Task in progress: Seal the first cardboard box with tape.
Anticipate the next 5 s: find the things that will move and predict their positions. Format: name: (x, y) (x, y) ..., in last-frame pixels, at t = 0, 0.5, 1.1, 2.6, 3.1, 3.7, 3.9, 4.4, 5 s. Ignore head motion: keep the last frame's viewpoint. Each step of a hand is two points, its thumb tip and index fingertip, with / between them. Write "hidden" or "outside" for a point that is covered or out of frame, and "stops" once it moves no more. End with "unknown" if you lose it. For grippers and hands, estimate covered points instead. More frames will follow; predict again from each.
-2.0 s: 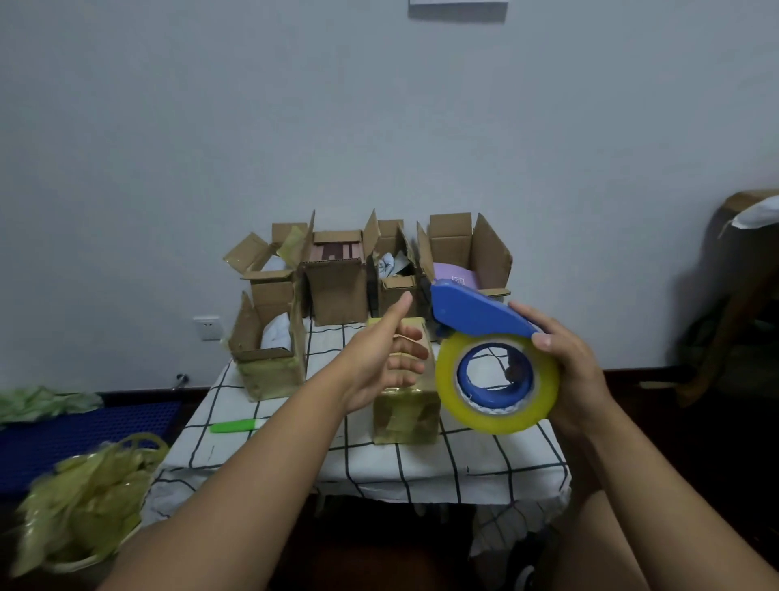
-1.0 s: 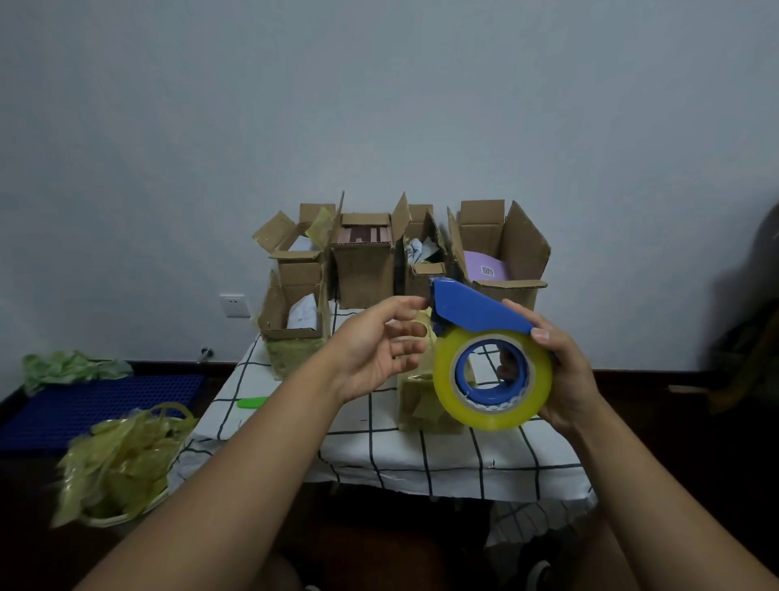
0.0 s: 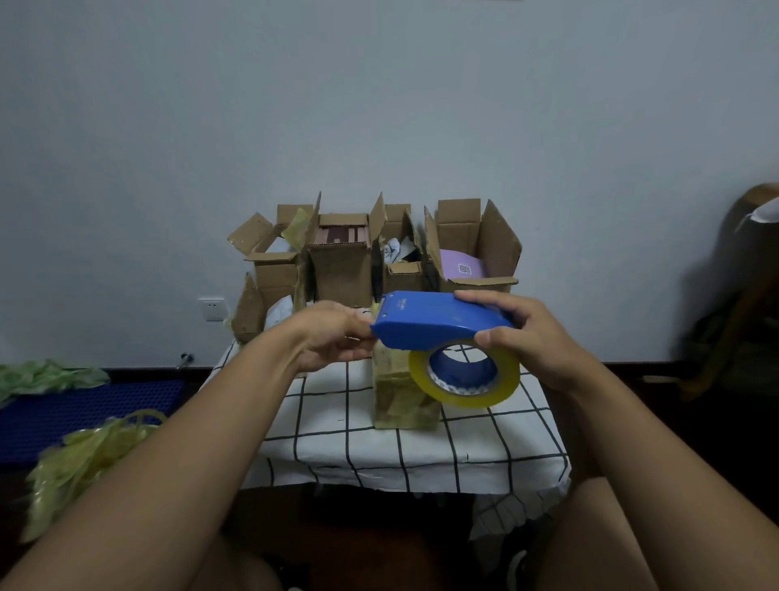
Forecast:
blue tape dispenser with yellow tape roll: (453, 340) (499, 352) (517, 356) (506, 374) (487, 378) (520, 389) (516, 384) (507, 368) (479, 352)
left hand: (372, 335)/(383, 333) (374, 355)/(374, 357) (380, 350)/(382, 354) (399, 421)/(408, 370) (371, 403)/(401, 362) (401, 396)/(408, 369) (399, 402)/(412, 369) (402, 404)/(417, 370) (425, 364)/(417, 376)
right hand: (478, 337)/(453, 299) (514, 342)/(488, 317) (528, 328)/(505, 308) (509, 343)/(492, 332) (486, 366)/(476, 338) (532, 385)/(507, 345) (511, 383)/(490, 343) (480, 349)/(465, 332) (472, 334)/(499, 317)

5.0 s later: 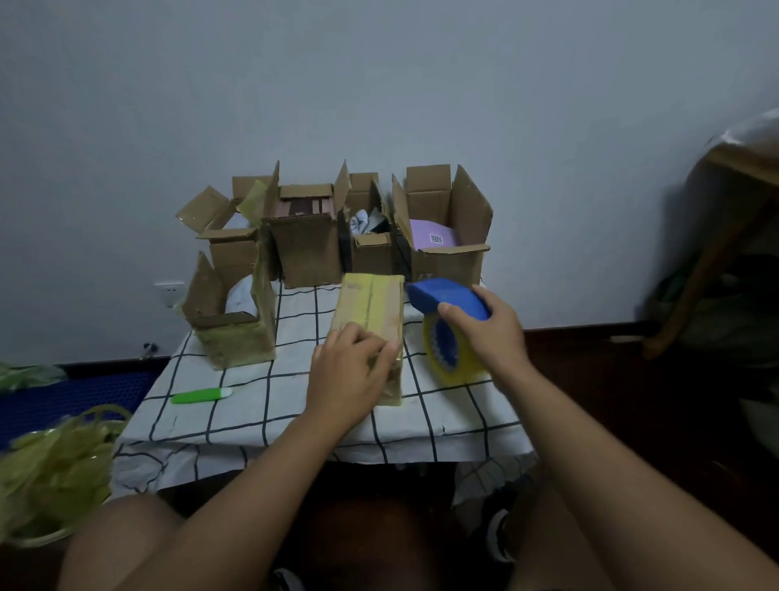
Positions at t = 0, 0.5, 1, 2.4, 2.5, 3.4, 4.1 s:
left hand: (395, 338)/(388, 352) (409, 363)/(397, 349) (397, 365)/(395, 346) (405, 352)/(399, 336) (411, 350)/(400, 339) (373, 361)/(377, 337) (381, 350)/(368, 337)
right hand: (443, 304)/(471, 286) (437, 323)/(470, 300) (438, 331)/(472, 304) stops

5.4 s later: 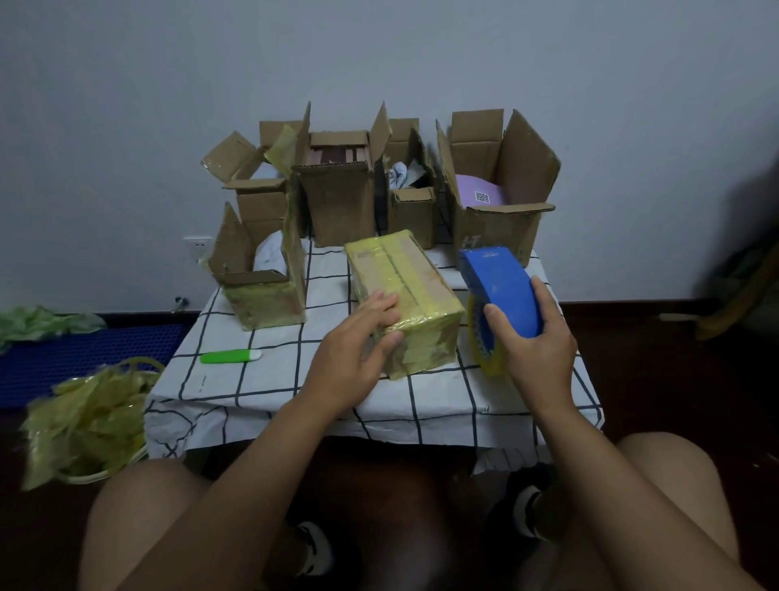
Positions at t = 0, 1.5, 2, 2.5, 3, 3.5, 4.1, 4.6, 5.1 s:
blue tape dispenser with yellow tape roll: (499, 305) (500, 304) (500, 306) (513, 308) (523, 303) (521, 305) (521, 297) (559, 315) (514, 337)
closed cardboard box with yellow tape: (405, 302) (413, 302) (413, 297) (382, 296) (380, 300) (389, 304) (404, 311) stops
left hand: (397, 334)/(399, 311) (410, 324)/(415, 310) (434, 328)/(404, 319) (336, 323)/(358, 278) (480, 307)/(424, 262) (389, 327)/(399, 280) (403, 339)/(405, 290) (441, 245)/(464, 323) (385, 296)/(399, 306)
right hand: (493, 306)/(534, 274) (494, 310)/(534, 277) (492, 311)/(535, 277) (499, 317)/(547, 289) (524, 303)/(564, 284) (518, 307)/(561, 284) (526, 286)/(556, 262) (628, 292)/(578, 260) (581, 313)/(529, 257)

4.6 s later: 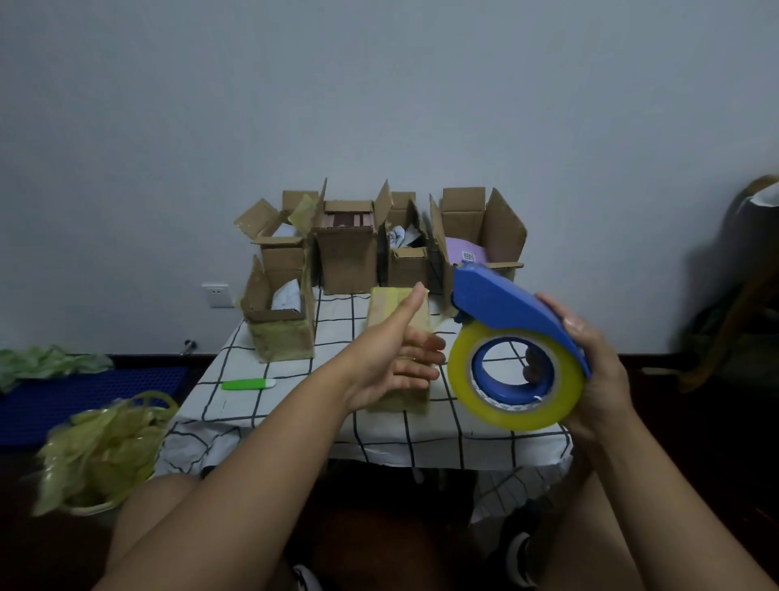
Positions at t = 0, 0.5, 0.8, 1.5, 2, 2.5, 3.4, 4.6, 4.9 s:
blue tape dispenser with yellow tape roll: (516, 344) (478, 352) (490, 355) (499, 337) (503, 345) (506, 344) (500, 359) (514, 382) (494, 342)
left hand: (428, 289)/(447, 350) (386, 325)/(396, 333) (368, 331)/(371, 344) (357, 323)/(360, 343) (364, 339)/(364, 357) (365, 340)/(361, 349) (392, 367)/(407, 332) (405, 380)/(424, 348) (398, 387)/(428, 345)
right hand: (561, 325)/(529, 303) (516, 332)/(488, 298) (513, 344)/(484, 297) (515, 336)/(489, 291) (499, 316)/(486, 302) (504, 308)/(485, 303) (499, 322)/(481, 320) (485, 347)/(477, 346) (499, 308)/(502, 304)

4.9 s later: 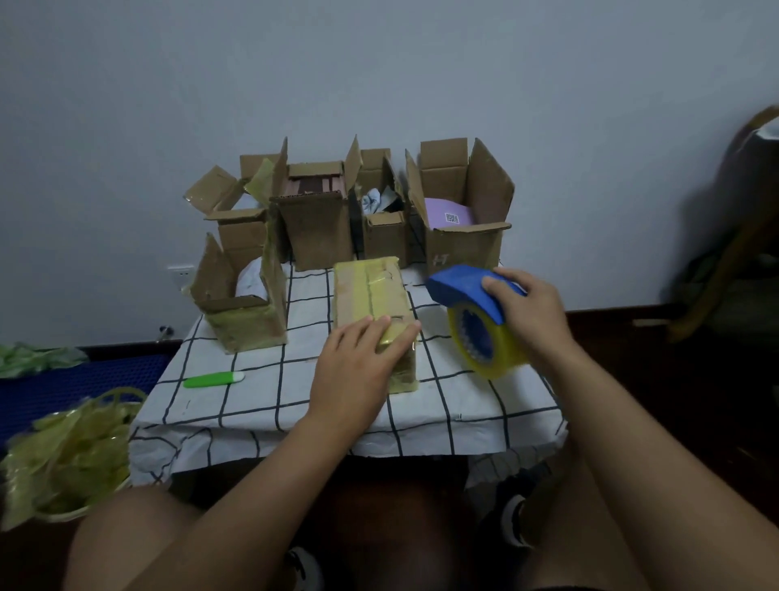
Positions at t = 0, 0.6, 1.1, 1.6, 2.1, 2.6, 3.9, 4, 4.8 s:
blue tape dispenser with yellow tape roll: (481, 316) (462, 322) stops
left hand: (377, 373)/(407, 325) (385, 375)/(417, 322) (420, 325)/(406, 329) (424, 341)/(406, 325) (421, 334)/(404, 331) (413, 330)/(404, 315) (384, 341)/(390, 331) (387, 342)/(391, 335) (382, 345)/(381, 326)
right hand: (485, 277)/(488, 272) (476, 305)/(487, 290) (476, 310)/(490, 293) (477, 313)/(492, 296) stops

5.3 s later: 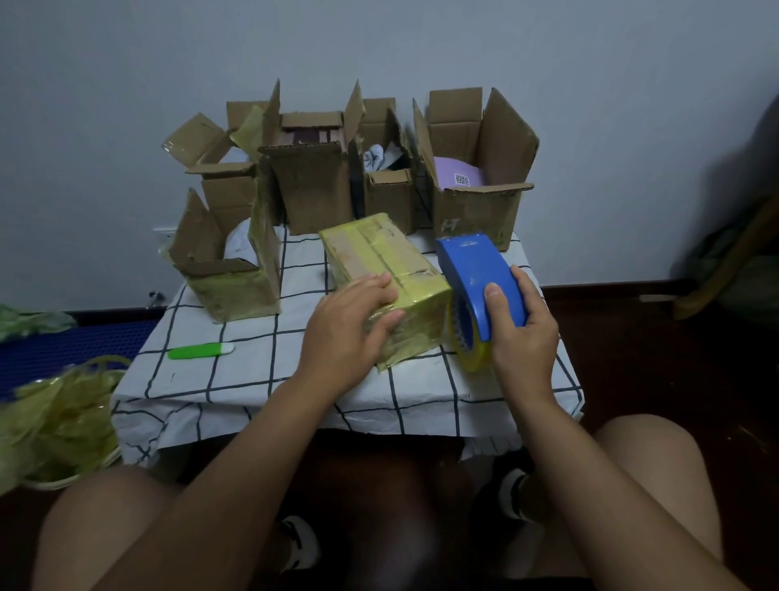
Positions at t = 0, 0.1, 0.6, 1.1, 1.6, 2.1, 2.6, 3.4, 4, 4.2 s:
closed cardboard box with yellow tape: (387, 289) (387, 289) (385, 288) (381, 286) (378, 279) stops
left hand: (402, 313)/(396, 295) (398, 316)/(397, 295) (392, 315)/(399, 295) (391, 317)/(389, 292) (391, 309)/(396, 288) (383, 309)/(398, 286) (390, 302)/(400, 285) (390, 296)/(400, 281) (383, 294)/(398, 285) (393, 299)/(399, 287)

